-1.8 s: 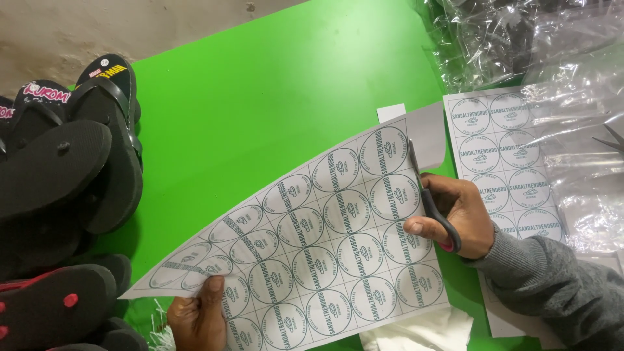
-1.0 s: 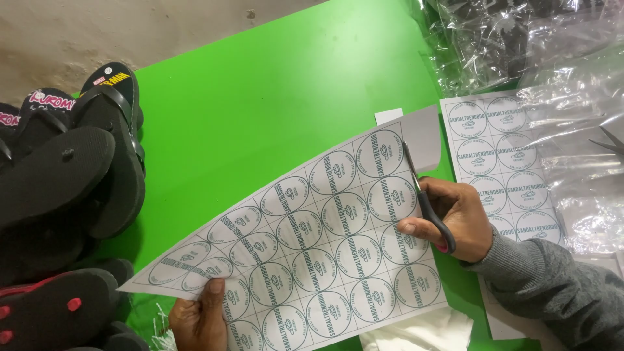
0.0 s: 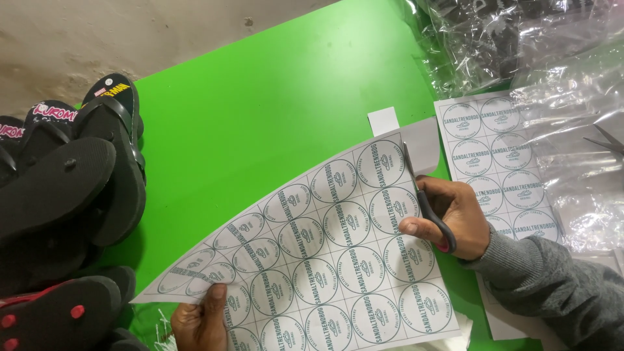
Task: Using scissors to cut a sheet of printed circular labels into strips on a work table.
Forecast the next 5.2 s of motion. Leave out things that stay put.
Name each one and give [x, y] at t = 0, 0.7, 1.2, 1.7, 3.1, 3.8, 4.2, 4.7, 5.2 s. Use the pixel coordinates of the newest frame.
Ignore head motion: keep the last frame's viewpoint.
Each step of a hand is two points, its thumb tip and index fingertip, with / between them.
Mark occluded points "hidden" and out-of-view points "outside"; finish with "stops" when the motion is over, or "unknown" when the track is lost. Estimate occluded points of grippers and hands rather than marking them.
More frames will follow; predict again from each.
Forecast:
sheet of printed circular labels: [322, 259] [321, 258] [327, 262] [327, 263] [330, 264] [330, 264] [327, 263] [306, 256] [293, 213]
left hand: [220, 287]/[215, 269] [220, 287]/[219, 275] [223, 288]/[224, 276] [223, 289]/[222, 274] [226, 289]/[225, 275] [226, 289]/[227, 277] [225, 289]/[223, 273] [215, 285]/[219, 271] [197, 318]/[230, 264]
right hand: [400, 223]/[419, 217] [397, 223]/[430, 219] [403, 219]/[396, 197] [403, 220]/[410, 212] [407, 216]/[407, 204] [406, 215]/[426, 214] [404, 216]/[436, 215] [404, 215]/[405, 197] [399, 209]/[414, 210]

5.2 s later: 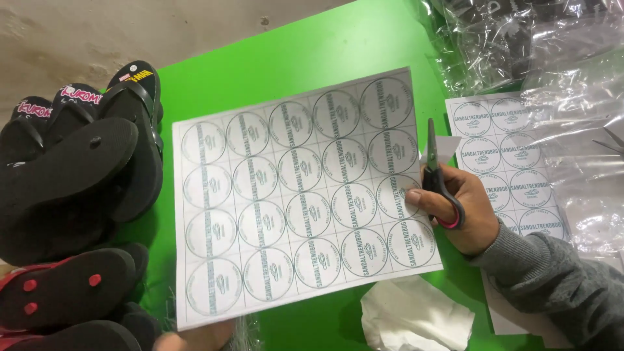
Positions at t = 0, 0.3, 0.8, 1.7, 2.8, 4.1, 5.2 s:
sheet of printed circular labels: [305, 193] [288, 207] [262, 181] [276, 159] [204, 145] [208, 155] [209, 155]
black-handled scissors: [433, 175] [424, 206] [429, 188] [418, 192] [393, 228] stops
left hand: [212, 283]/[242, 240] [294, 288]/[287, 275] [242, 238]/[241, 269] [276, 245]/[266, 279] [207, 227]/[228, 273] [214, 235]/[238, 273] [214, 234]/[234, 274]
right hand: [406, 195]/[421, 197] [395, 233]/[401, 220] [397, 215]/[406, 192] [393, 219]/[400, 195] [376, 266]/[373, 225] [381, 270]/[372, 227] [383, 272]/[372, 227]

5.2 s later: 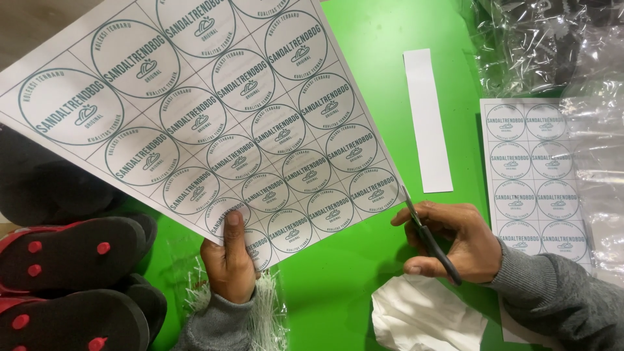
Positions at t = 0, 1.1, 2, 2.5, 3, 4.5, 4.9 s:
sheet of printed circular labels: [234, 134] [233, 131] [233, 137] [240, 134] [239, 134] [249, 139] [262, 146]
left hand: [233, 216]/[248, 259] [234, 214]/[249, 261] [237, 221]/[258, 225] [242, 222]/[262, 239] [241, 222]/[261, 238] [248, 226]/[263, 245] [259, 231]/[277, 258]
right hand: [407, 273]/[397, 226] [405, 269]/[399, 227] [401, 267]/[398, 231] [406, 268]/[401, 227] [404, 265]/[401, 231] [402, 258]/[403, 228] [410, 260]/[420, 235]

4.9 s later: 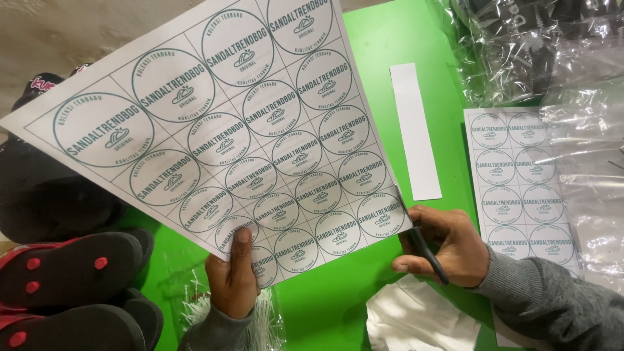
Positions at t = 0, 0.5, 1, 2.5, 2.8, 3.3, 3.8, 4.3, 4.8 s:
sheet of printed circular labels: [252, 151] [249, 150] [250, 146] [279, 155] [292, 162] [291, 162] [294, 161] [295, 154] [294, 154]
black-handled scissors: [416, 231] [415, 231] [413, 232] [427, 228] [435, 226] [435, 224] [437, 223] [420, 225] [421, 225]
left hand: [244, 237]/[262, 265] [244, 236]/[260, 261] [242, 232]/[253, 264] [260, 240]/[266, 226] [272, 247]/[279, 233] [272, 246]/[279, 231] [275, 245]/[287, 244] [258, 234]/[262, 229] [259, 234]/[261, 215]
right hand: [395, 269]/[404, 244] [393, 267]/[398, 239] [389, 265]/[400, 244] [404, 263]/[410, 240] [415, 265]/[414, 233] [414, 261]/[423, 239] [414, 260]/[423, 243] [396, 260]/[407, 237] [394, 257]/[410, 240]

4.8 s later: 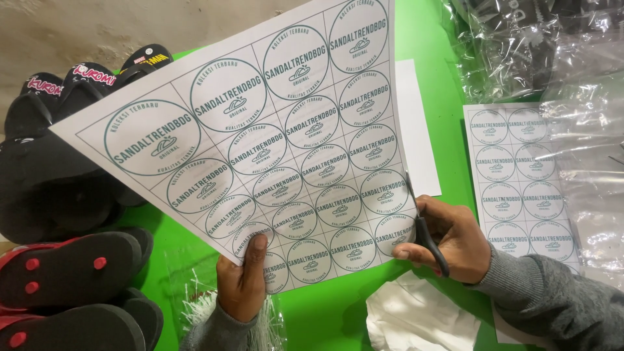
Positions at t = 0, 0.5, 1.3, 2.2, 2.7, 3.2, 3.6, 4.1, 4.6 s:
sheet of printed circular labels: [291, 159] [295, 161] [297, 160] [305, 165] [306, 164] [306, 167] [307, 165] stops
left hand: [261, 239]/[263, 220] [263, 240]/[269, 224] [262, 240]/[272, 228] [266, 242]/[275, 257] [267, 242]/[283, 246] [267, 242]/[280, 263] [268, 243]/[283, 261] [268, 241]/[265, 274] [268, 240]/[267, 267]

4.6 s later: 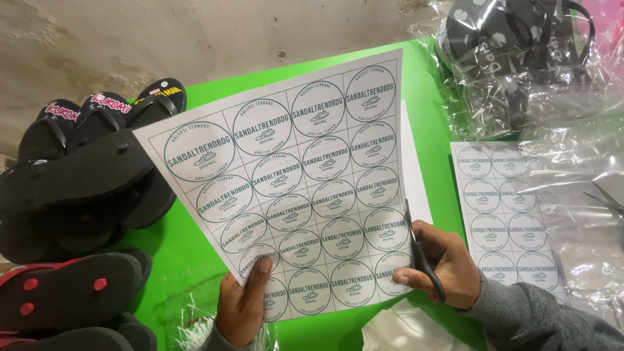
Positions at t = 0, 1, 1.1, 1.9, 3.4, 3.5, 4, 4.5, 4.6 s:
sheet of printed circular labels: [305, 190] [314, 196] [314, 196] [313, 189] [317, 194] [318, 195] [316, 193] [324, 197] [323, 197]
black-handled scissors: [416, 248] [419, 241] [419, 242] [421, 243] [420, 239] stops
left hand: [268, 264]/[266, 291] [273, 268]/[263, 303] [274, 268]/[264, 301] [271, 264]/[269, 295] [274, 265]/[263, 300] [274, 265]/[267, 299] [273, 262]/[271, 292] [275, 268]/[260, 301] [275, 268]/[260, 303]
right hand: [394, 276]/[406, 258] [394, 269]/[415, 258] [394, 269]/[415, 258] [403, 275]/[391, 234] [400, 267]/[395, 237] [401, 268]/[392, 232] [402, 267]/[393, 236] stops

